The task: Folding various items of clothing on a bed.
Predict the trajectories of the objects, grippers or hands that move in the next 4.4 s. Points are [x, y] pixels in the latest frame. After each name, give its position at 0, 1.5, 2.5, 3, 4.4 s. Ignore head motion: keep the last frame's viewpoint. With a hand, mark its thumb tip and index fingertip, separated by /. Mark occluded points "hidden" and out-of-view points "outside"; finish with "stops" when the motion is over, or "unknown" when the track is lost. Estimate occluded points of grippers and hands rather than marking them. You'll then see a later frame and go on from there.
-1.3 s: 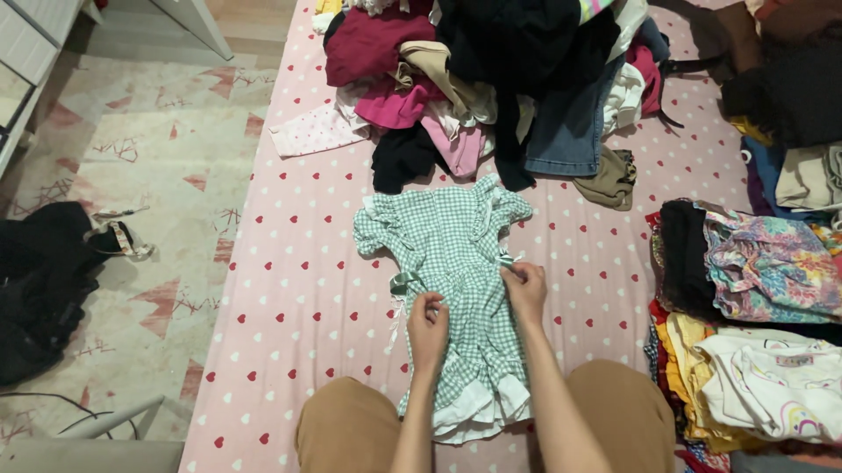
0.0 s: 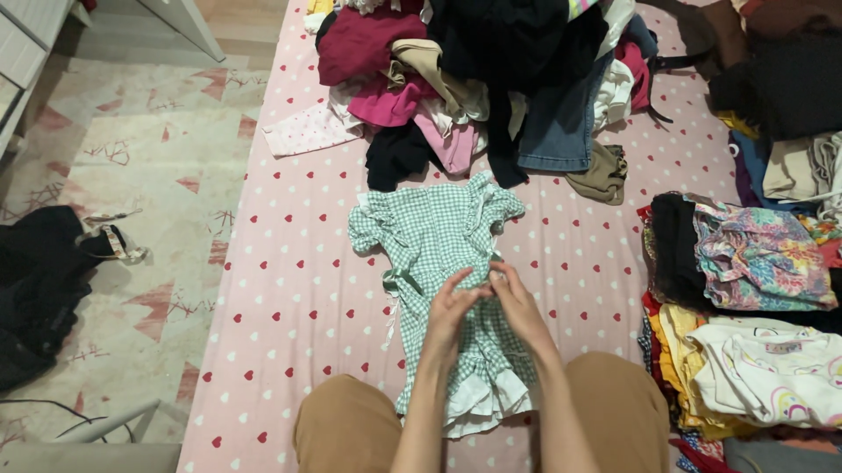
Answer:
left hand: [479, 291]/[473, 269] [436, 304]/[438, 303] [407, 279]/[390, 269] [393, 246]/[387, 248] [413, 234]/[402, 223]
right hand: [494, 278]/[489, 265] [441, 352]/[457, 351] [493, 278]/[497, 267] [487, 237]/[494, 230] [468, 223]/[474, 212]

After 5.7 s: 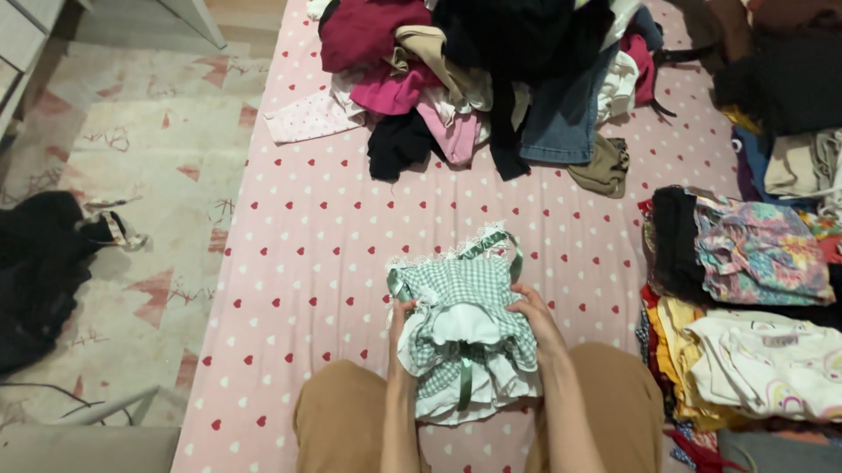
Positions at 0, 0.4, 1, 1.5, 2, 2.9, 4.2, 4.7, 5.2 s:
green gingham dress: [463, 326] [460, 326] [460, 328] [521, 294] [608, 251] [730, 251] [755, 262] stops
left hand: [420, 313]/[425, 303] [419, 348]/[402, 331] [441, 347]/[427, 334] [480, 307]/[480, 288] [559, 253]/[563, 221] [697, 216]/[706, 200] [511, 210]/[520, 208] [456, 151]/[465, 149] [456, 94]/[465, 95]
right hand: [511, 305]/[509, 286] [514, 331]/[514, 314] [491, 341]/[484, 338] [558, 309]/[542, 300] [638, 280]/[630, 260] [731, 295]/[721, 286] [575, 239]/[573, 230] [507, 165]/[512, 161] [506, 94]/[516, 86]

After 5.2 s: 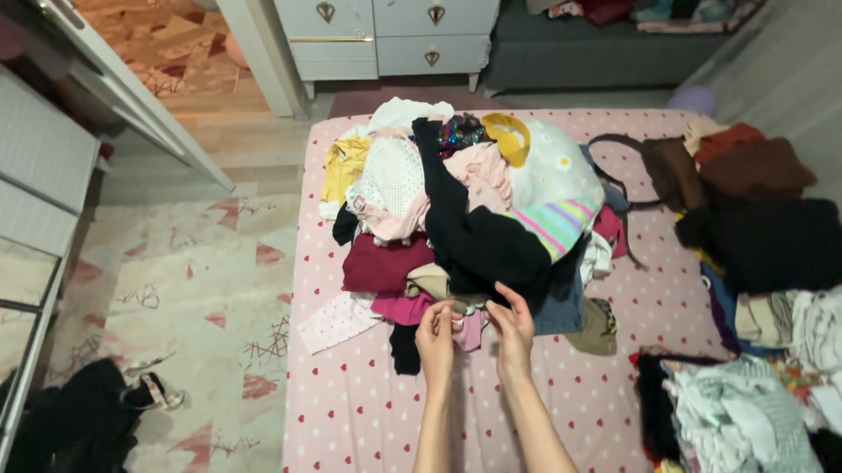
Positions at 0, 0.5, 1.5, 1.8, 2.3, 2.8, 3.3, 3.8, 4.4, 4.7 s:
black long-sleeved dress: [484, 243] [489, 245] [467, 433] outside outside outside outside outside outside outside
left hand: [446, 310]/[454, 305] [454, 295]/[460, 290] [437, 429]/[439, 410] [425, 461]/[432, 439] outside/[442, 467] outside outside outside [403, 440]/[404, 437] [408, 448]/[399, 440]
right hand: [492, 306]/[500, 290] [485, 285]/[494, 268] [457, 449]/[455, 437] outside/[482, 460] outside outside outside outside [512, 408]/[506, 405] [498, 409]/[505, 406]

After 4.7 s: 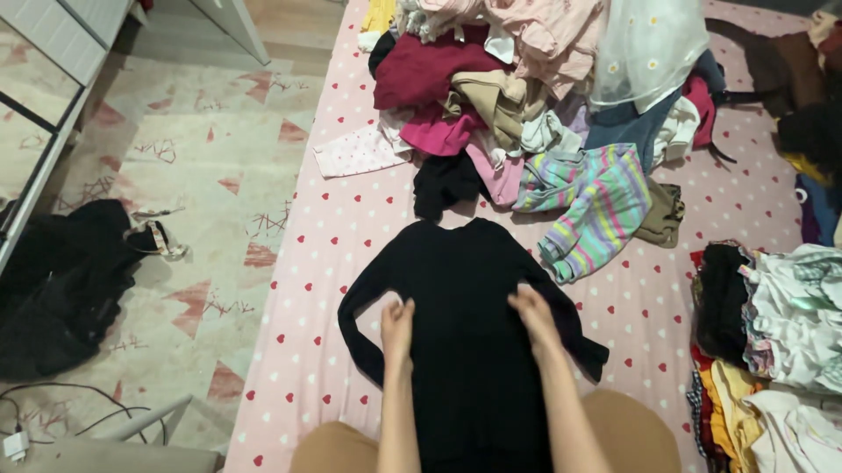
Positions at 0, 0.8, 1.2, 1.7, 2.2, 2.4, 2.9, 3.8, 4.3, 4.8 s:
black long-sleeved dress: [470, 342] [473, 365] [465, 370] [460, 370] [461, 354] [459, 352] [460, 352] [457, 365] [467, 362] [468, 362]
left hand: [406, 299]/[397, 297] [411, 359]/[395, 352] [466, 355]/[469, 348] [469, 329]/[452, 311] [422, 329]/[411, 312] [410, 331]/[397, 317] [412, 331]/[406, 319] [433, 346]/[435, 328] [367, 348]/[358, 331] [350, 336]/[353, 328]
right hand: [511, 293]/[519, 294] [535, 345]/[538, 338] [561, 343]/[573, 334] [468, 360]/[461, 341] [497, 306]/[503, 282] [467, 306]/[466, 282] [487, 293]/[493, 269] [449, 342]/[445, 331] [379, 372]/[377, 355] [373, 352]/[377, 321]

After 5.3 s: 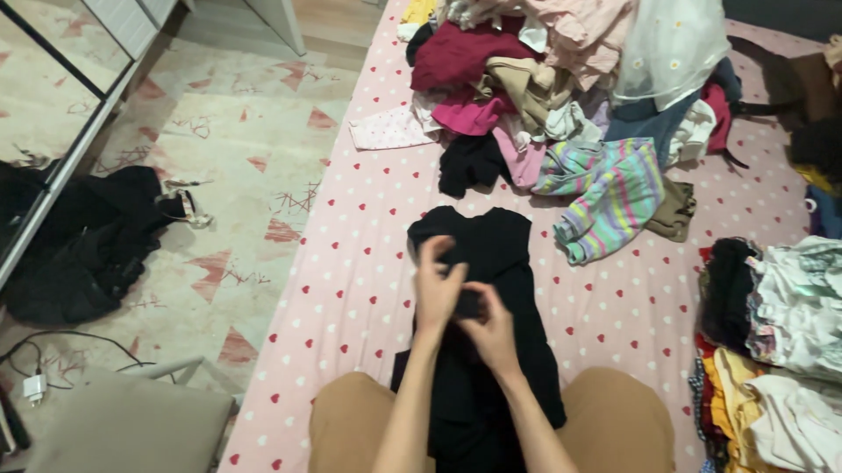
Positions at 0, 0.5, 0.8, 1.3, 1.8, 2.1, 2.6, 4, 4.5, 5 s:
black long-sleeved dress: [476, 335] [477, 331] [477, 329] [477, 334] [478, 343] [482, 350] [484, 338] [491, 326] [484, 323] [478, 331]
left hand: [460, 264]/[446, 238] [476, 286]/[471, 268] [471, 285]/[458, 267] [474, 303]/[483, 290] [437, 324]/[417, 326] [456, 370]/[445, 359] [450, 354]/[452, 329] [468, 346]/[473, 336] [445, 332]/[460, 336] [447, 350]/[459, 349]
right hand: [456, 313]/[463, 287] [534, 298]/[540, 294] [547, 309]/[551, 307] [490, 337]/[496, 320] [525, 340]/[531, 348] [518, 366]/[517, 352] [552, 363]/[533, 361] [559, 341]/[573, 312] [547, 403]/[545, 326] [527, 392]/[517, 348]

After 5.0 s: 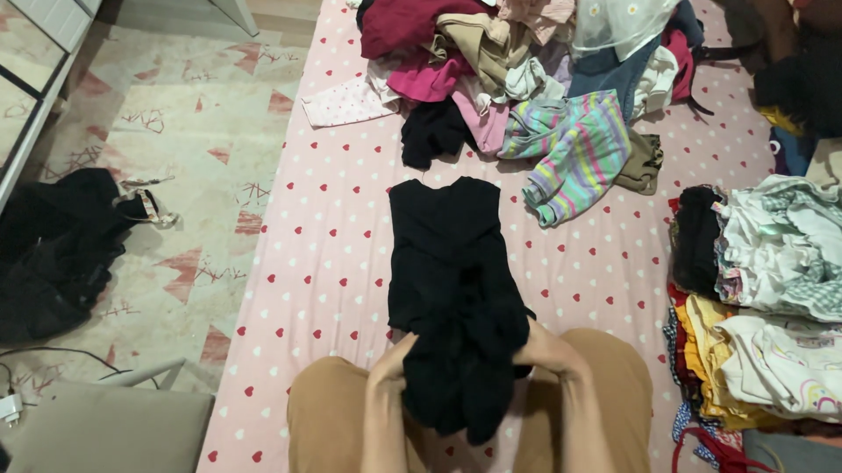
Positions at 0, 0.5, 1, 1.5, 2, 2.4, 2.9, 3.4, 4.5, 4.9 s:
black long-sleeved dress: [457, 305] [453, 286] [453, 286] [453, 287] [453, 291] [452, 286] [454, 284] [453, 284] [460, 326] [456, 326]
left hand: [427, 326]/[440, 324] [420, 289]/[434, 305] [464, 295]/[435, 271] [409, 283]/[373, 264] [433, 279]/[421, 284] [440, 275]/[409, 251] [448, 263]/[429, 244] [415, 233]/[399, 229] [415, 328]/[392, 304] [415, 332]/[378, 316]
right hand: [508, 359]/[496, 317] [506, 285]/[506, 270] [496, 310]/[489, 296] [504, 280]/[525, 272] [490, 286]/[501, 271] [476, 281]/[487, 253] [476, 261]/[483, 245] [497, 227]/[501, 224] [528, 306]/[532, 281] [509, 309]/[527, 299]

